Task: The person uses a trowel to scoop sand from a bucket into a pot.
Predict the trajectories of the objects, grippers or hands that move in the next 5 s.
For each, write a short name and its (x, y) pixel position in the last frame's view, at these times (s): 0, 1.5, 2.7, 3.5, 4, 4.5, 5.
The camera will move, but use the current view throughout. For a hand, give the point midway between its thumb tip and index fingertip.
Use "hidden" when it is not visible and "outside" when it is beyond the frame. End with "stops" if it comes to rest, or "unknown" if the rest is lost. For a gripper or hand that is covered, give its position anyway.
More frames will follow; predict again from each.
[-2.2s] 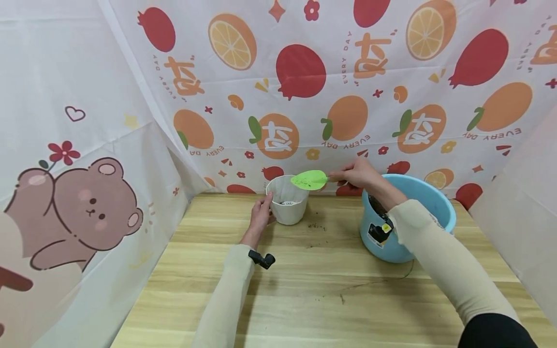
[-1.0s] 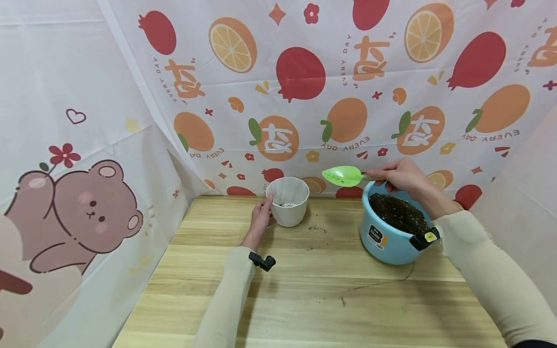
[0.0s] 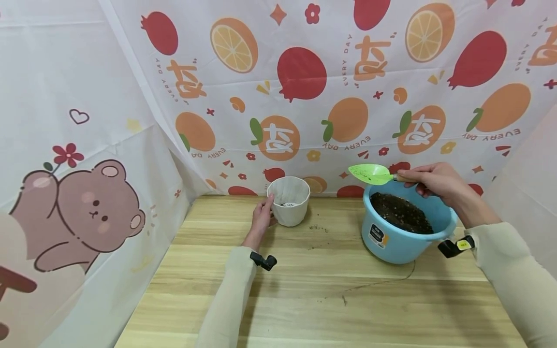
green trowel with wooden handle: (386, 176) (419, 193) (423, 204) (421, 205) stops
right hand: (385, 178) (420, 196) (425, 208) (424, 211) (423, 211) (423, 210) (419, 209)

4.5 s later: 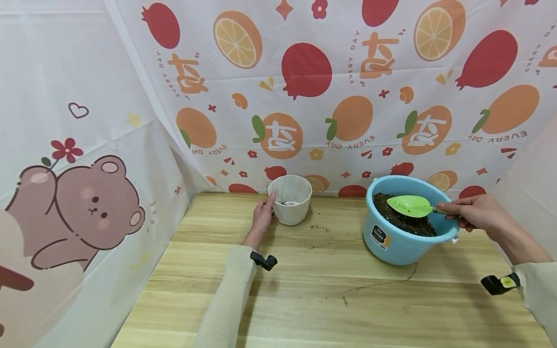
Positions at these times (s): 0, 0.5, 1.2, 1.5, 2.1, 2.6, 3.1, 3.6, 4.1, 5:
green trowel with wooden handle: (426, 207) (423, 207) (423, 208) (425, 209) (417, 211) (413, 211) (409, 211) (404, 214) stops
right hand: (427, 212) (423, 211) (422, 211) (424, 212) (414, 215) (408, 217) (404, 217) (402, 225) (399, 220) (401, 220)

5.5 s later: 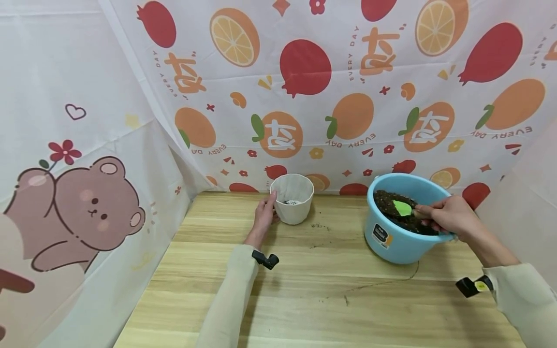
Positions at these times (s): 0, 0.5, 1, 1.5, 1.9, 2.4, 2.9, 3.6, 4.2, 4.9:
green trowel with wooden handle: (408, 210) (412, 206) (416, 205) (424, 202) (426, 200) (422, 196) (407, 190) (384, 181) (372, 176) (349, 174)
right hand: (404, 216) (408, 210) (413, 211) (422, 210) (424, 207) (419, 202) (406, 198) (382, 187) (368, 181) (347, 177)

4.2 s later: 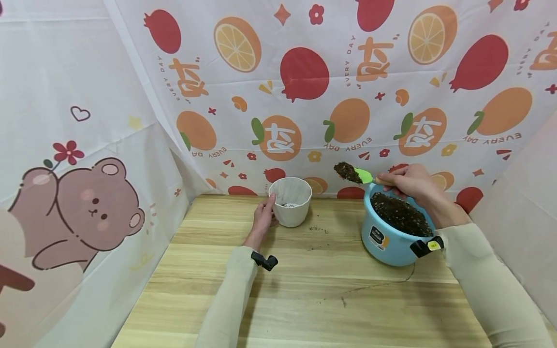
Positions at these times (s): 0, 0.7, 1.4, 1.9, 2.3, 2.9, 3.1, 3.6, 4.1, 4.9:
green trowel with wooden handle: (368, 178) (346, 175) (332, 175) (324, 176) (317, 180) (313, 185) (312, 186) (309, 189) (306, 192) (300, 194)
right hand: (364, 182) (344, 178) (330, 178) (319, 179) (311, 181) (307, 186) (306, 188) (302, 190) (299, 193) (293, 198)

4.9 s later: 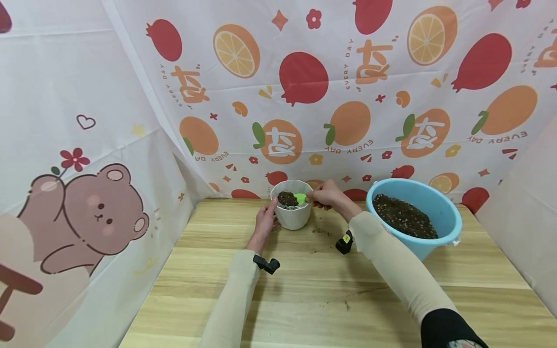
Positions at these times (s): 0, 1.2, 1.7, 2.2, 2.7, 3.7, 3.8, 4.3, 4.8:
right hand: (294, 201) (292, 201) (289, 200) (287, 198) (285, 197) (286, 195) (287, 195) (291, 192) (295, 186)

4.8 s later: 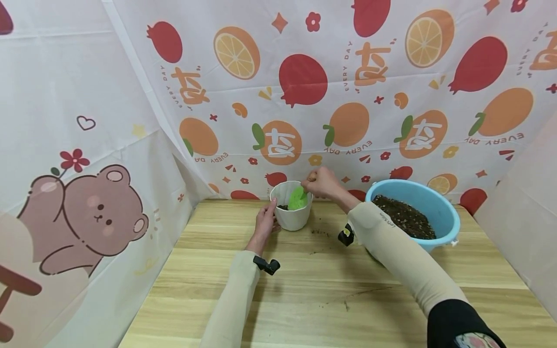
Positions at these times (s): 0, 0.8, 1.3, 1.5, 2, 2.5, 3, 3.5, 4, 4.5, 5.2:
green trowel with wooden handle: (300, 193) (307, 182) (317, 176) (320, 175) (336, 173) (350, 175) (367, 177) (380, 179) (398, 182) (413, 185) (432, 194)
right hand: (295, 187) (302, 174) (312, 166) (317, 164) (336, 162) (350, 163) (372, 165) (387, 169) (406, 173) (422, 177) (440, 187)

